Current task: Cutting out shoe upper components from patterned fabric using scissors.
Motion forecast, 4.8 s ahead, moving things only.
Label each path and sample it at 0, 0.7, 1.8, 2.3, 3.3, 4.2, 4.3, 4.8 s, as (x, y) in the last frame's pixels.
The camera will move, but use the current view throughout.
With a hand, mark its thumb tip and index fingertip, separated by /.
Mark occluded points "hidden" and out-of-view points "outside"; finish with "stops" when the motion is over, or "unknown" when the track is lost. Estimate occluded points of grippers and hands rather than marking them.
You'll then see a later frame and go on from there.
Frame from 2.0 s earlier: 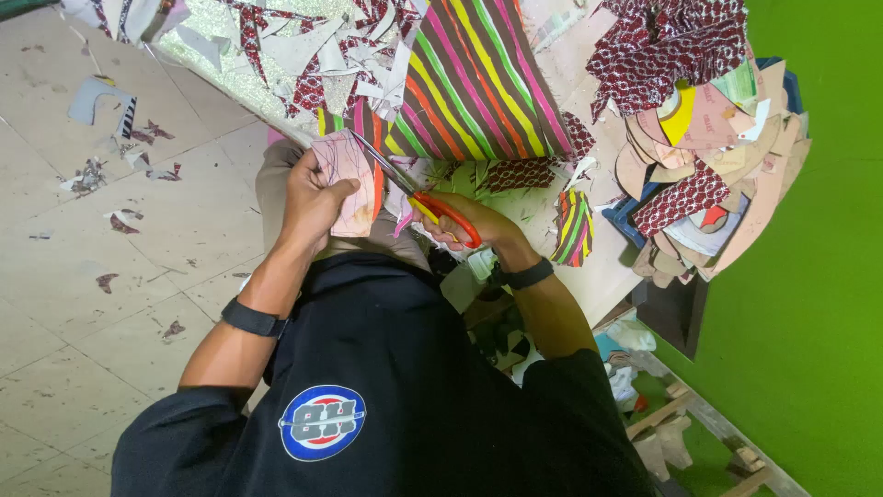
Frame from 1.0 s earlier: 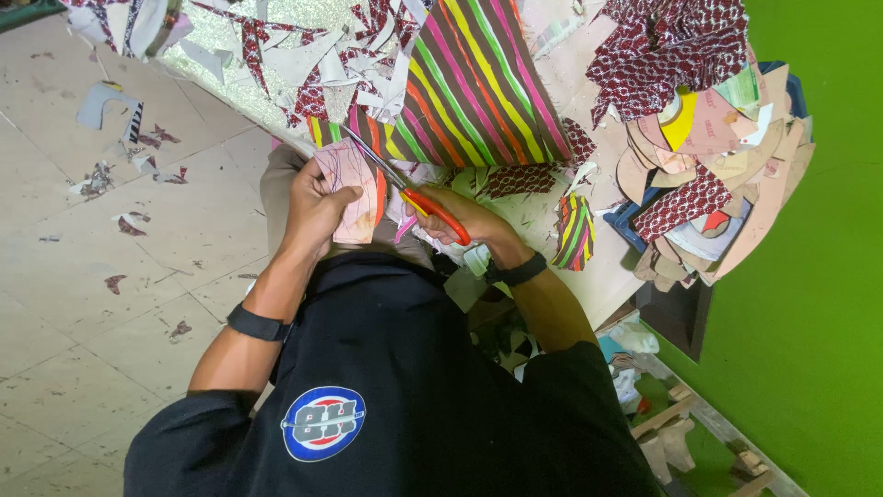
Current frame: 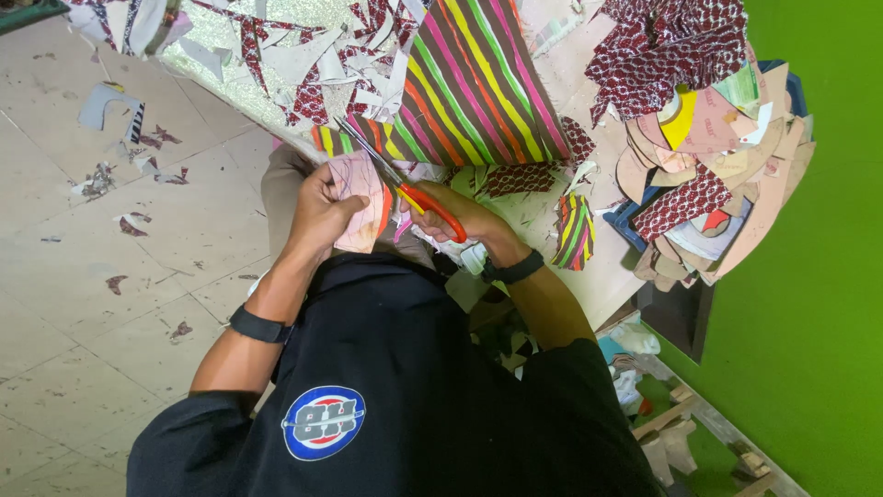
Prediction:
orange and yellow scissors: (402, 186) (472, 154) (544, 210) (505, 211) (528, 253) (519, 264) (514, 253) (456, 187)
pink cardboard pattern template: (359, 199) (375, 177) (445, 158) (411, 147) (432, 160) (415, 160) (412, 160) (317, 182)
brown multicolour striped fabric: (469, 94) (476, 95) outside outside outside outside outside outside
left hand: (367, 199)/(366, 165) (384, 178)/(381, 157) (392, 154)/(461, 70) (321, 158)/(383, 67) (361, 175)/(434, 94) (322, 136)/(352, 115) (323, 145)/(369, 124) (396, 204)/(495, 190)
right hand: (429, 217)/(405, 212) (445, 193)/(461, 169) (483, 201)/(524, 207) (452, 188)/(503, 203) (469, 216)/(511, 233) (457, 220)/(506, 237) (451, 208)/(502, 233) (391, 198)/(459, 181)

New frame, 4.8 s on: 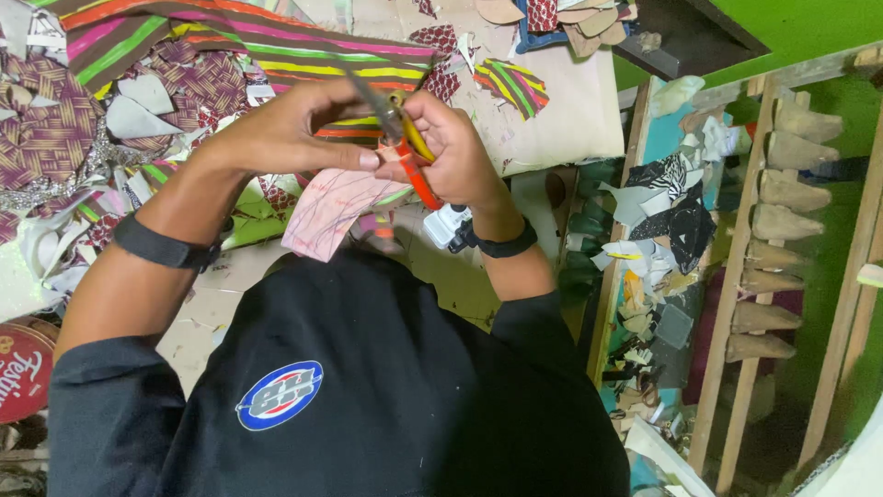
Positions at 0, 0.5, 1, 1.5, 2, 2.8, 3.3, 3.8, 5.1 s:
orange and yellow scissors: (397, 135) (372, 126) (407, 108) (419, 146) (404, 158) (393, 134) (383, 138) (406, 142) (529, 161)
pink cardboard pattern template: (342, 200) (337, 206) (314, 201) (300, 191) (278, 132) (320, 132) (320, 145) (345, 146) (469, 76)
brown multicolour striped fabric: (276, 52) (276, 57) (276, 59) (287, 60) (273, 36) (270, 48) (282, 60) (330, 68) (463, 17)
left hand: (372, 165)/(400, 109) (368, 191)/(372, 179) (337, 188)/(347, 158) (318, 171)/(310, 126) (270, 101)/(236, 58) (318, 106)/(302, 71) (332, 153)/(323, 115) (363, 158)/(350, 127) (490, 78)/(454, 67)
right hand: (382, 176)/(395, 131) (366, 174)/(378, 130) (396, 142)/(397, 133) (407, 178)/(406, 162) (396, 196)/(386, 172) (360, 172)/(382, 149) (359, 174)/(380, 155) (383, 175)/(407, 153) (529, 189)/(511, 169)

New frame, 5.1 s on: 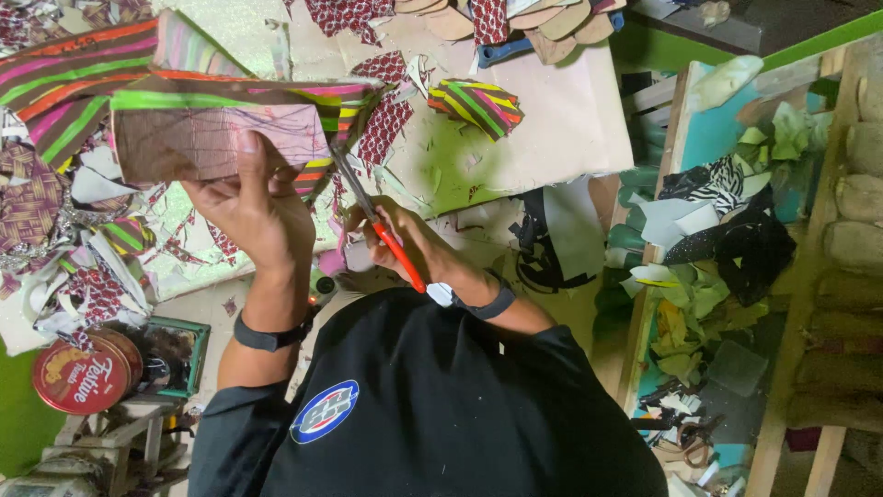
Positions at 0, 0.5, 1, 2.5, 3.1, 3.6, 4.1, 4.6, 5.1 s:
orange and yellow scissors: (371, 214) (353, 206) (344, 207) (329, 211) (321, 202) (324, 197) (323, 193) (325, 189) (335, 186)
pink cardboard pattern template: (221, 141) (230, 156) (223, 168) (210, 174) (217, 170) (221, 168) (224, 168) (230, 165) (243, 164)
brown multicolour striped fabric: (179, 76) (171, 86) (164, 97) (144, 107) (141, 104) (139, 99) stops
left hand: (248, 139)/(203, 132) (254, 155)/(221, 149) (243, 164)/(212, 159) (219, 170)/(195, 166) (225, 166)/(200, 162) (230, 164)/(204, 157) (237, 168)/(209, 158) (241, 163)/(213, 155) (251, 167)/(224, 149)
right hand: (362, 251)/(353, 224) (351, 243)/(345, 216) (346, 245)/(336, 221) (330, 257)/(334, 242) (325, 260)/(320, 229) (333, 255)/(318, 219) (337, 257)/(318, 219) (336, 246)/(335, 224) (333, 241)/(343, 223)

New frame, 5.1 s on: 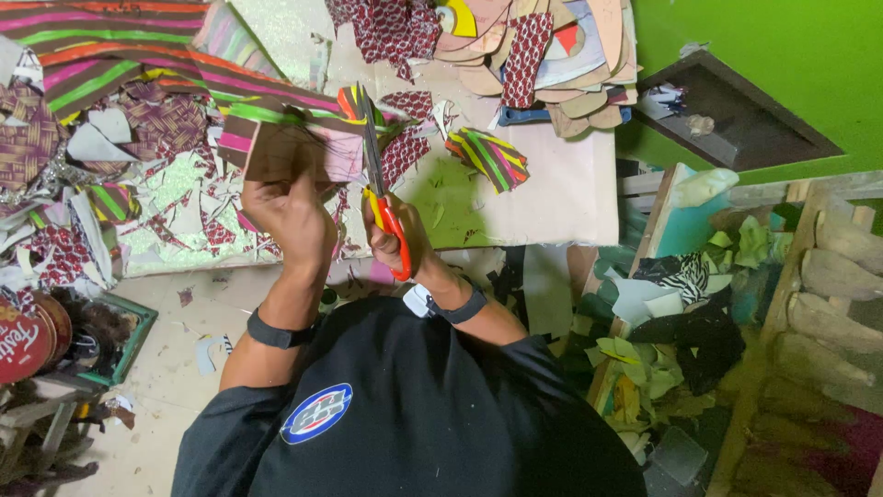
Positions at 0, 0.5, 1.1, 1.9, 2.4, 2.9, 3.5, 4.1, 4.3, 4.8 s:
orange and yellow scissors: (378, 189) (380, 190) (381, 188) (429, 156) (416, 155) (410, 169) (397, 182) (413, 233) (410, 255) (392, 250)
pink cardboard pattern template: (304, 152) (297, 147) (300, 149) (323, 156) (334, 167) (336, 180) (328, 176) (291, 152) (290, 151) (301, 156)
brown multicolour striped fabric: (228, 76) (222, 71) (220, 76) (237, 92) (257, 115) (254, 123) (273, 126) (320, 130) (319, 132) (238, 130)
left hand: (309, 157)/(291, 135) (302, 154)/(282, 127) (303, 148)/(285, 129) (331, 165)/(320, 135) (343, 172)/(337, 145) (333, 160)/(326, 123) (322, 164)/(315, 143) (275, 144)/(272, 123) (278, 139)/(273, 122) (290, 143)/(285, 129)
right hand: (371, 236)/(372, 226) (371, 241)/(371, 217) (372, 236)/(373, 219) (399, 194)/(419, 187) (374, 197)/(386, 184) (375, 213)/(386, 195) (359, 210)/(382, 202) (406, 284)/(391, 249) (406, 308)/(389, 270) (390, 302)/(379, 265)

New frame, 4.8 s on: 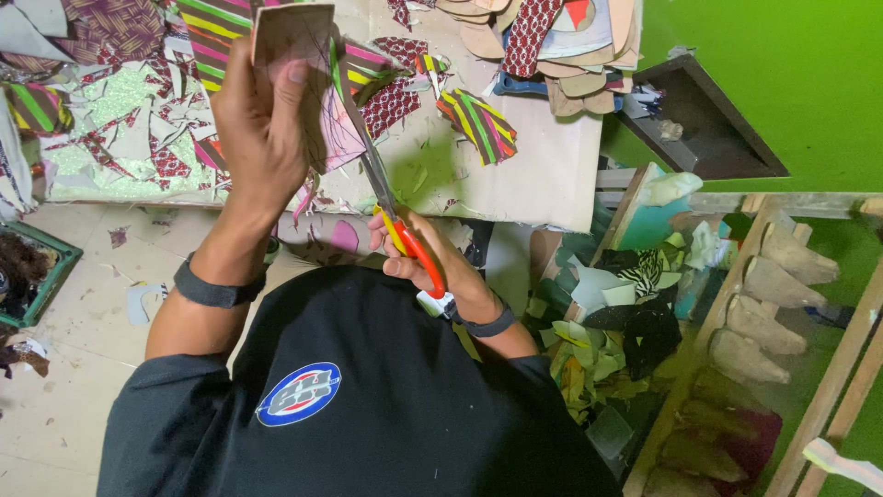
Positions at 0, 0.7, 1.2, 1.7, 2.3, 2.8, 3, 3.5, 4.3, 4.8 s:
pink cardboard pattern template: (310, 83) (316, 94) (320, 97) stops
brown multicolour striped fabric: (237, 34) (246, 36) (249, 39) (248, 41) (249, 41) (250, 41) (254, 42) (250, 45) stops
left hand: (300, 64)/(295, 46) (306, 69)/(301, 54) (311, 75)/(306, 67) (309, 72)/(305, 65) (307, 71)/(301, 67) (309, 74)/(296, 84) (313, 73)/(296, 85) (306, 71)/(293, 78) (310, 75)/(287, 89) (312, 74)/(292, 90)
right hand: (382, 266)/(372, 225) (394, 224)/(379, 230) (397, 234)/(380, 231) (394, 251)/(385, 235) (398, 238)/(386, 239) (429, 275)/(384, 240) (434, 279)/(383, 242) (434, 277)/(385, 242) (434, 278)/(384, 242) (422, 275)/(386, 238)

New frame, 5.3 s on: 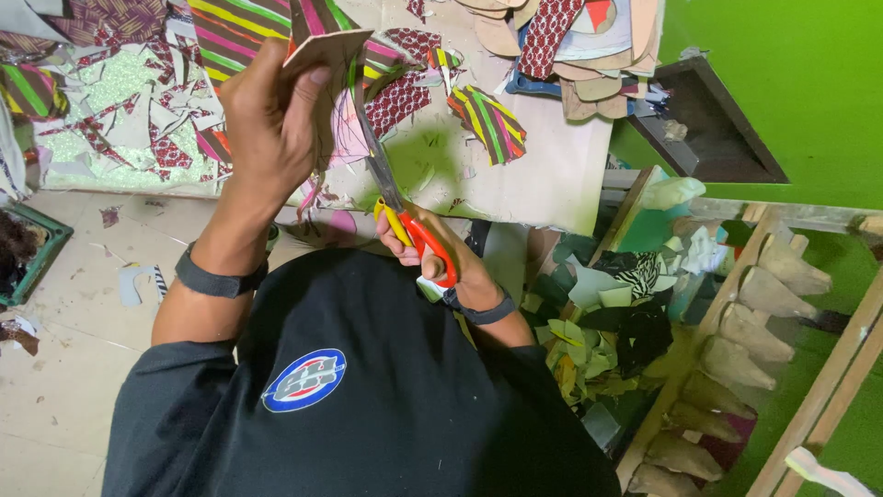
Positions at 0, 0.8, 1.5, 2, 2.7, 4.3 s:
orange and yellow scissors: (393, 202) (391, 198) (392, 200) (393, 202) (389, 198) (344, 210)
pink cardboard pattern template: (333, 91) (335, 90) (335, 92) (335, 91) (335, 89) (272, 104)
brown multicolour striped fabric: (258, 30) (260, 29) (263, 30) (263, 27) (260, 24) (295, 71)
left hand: (324, 61)/(302, 76) (325, 63)/(303, 82) (325, 63)/(308, 77) (325, 63)/(303, 78) (321, 64)/(301, 83) (269, 63)/(269, 59)
right hand: (436, 273)/(382, 229) (423, 264)/(379, 229) (428, 274)/(383, 231) (441, 274)/(380, 234) (430, 273)/(377, 228) (317, 240)/(318, 220)

